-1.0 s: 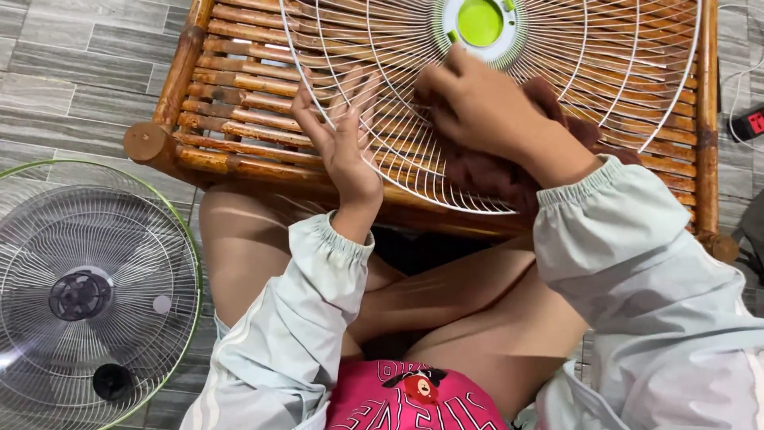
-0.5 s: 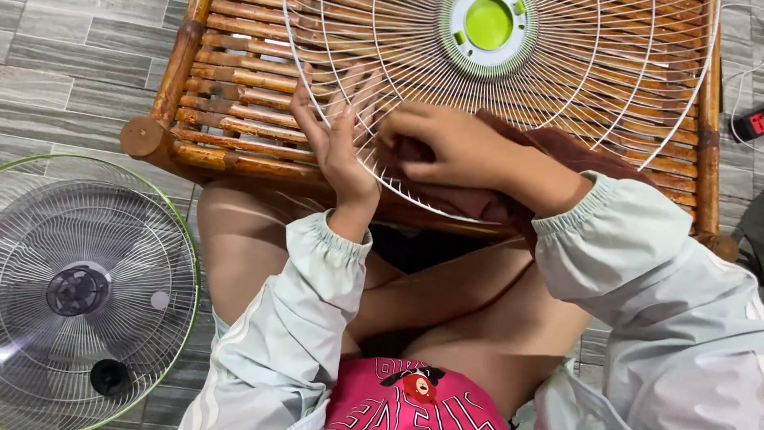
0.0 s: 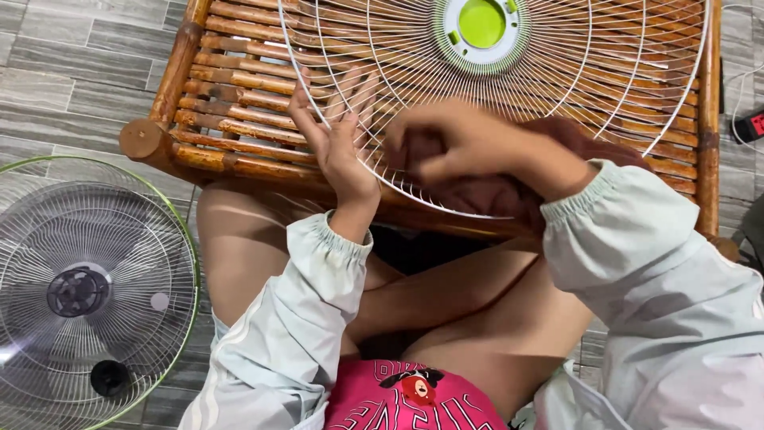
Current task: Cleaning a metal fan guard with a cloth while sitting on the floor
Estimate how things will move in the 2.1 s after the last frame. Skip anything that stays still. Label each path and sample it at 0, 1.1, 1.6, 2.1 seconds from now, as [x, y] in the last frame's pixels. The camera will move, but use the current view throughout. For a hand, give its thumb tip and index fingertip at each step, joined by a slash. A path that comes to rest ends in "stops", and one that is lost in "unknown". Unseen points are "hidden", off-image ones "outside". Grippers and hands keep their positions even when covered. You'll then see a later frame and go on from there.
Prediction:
white wire fan guard with green center: [482, 30] [488, 31] [483, 36] [479, 46]
dark brown cloth: [487, 191] [496, 205] [494, 164] [474, 184]
left hand: [353, 124]/[306, 78] [354, 133]/[308, 79] [351, 103]/[308, 59] [367, 113]/[317, 75]
right hand: [427, 171]/[401, 145] [448, 199]/[401, 176] [457, 111]/[450, 79] [413, 142]/[395, 109]

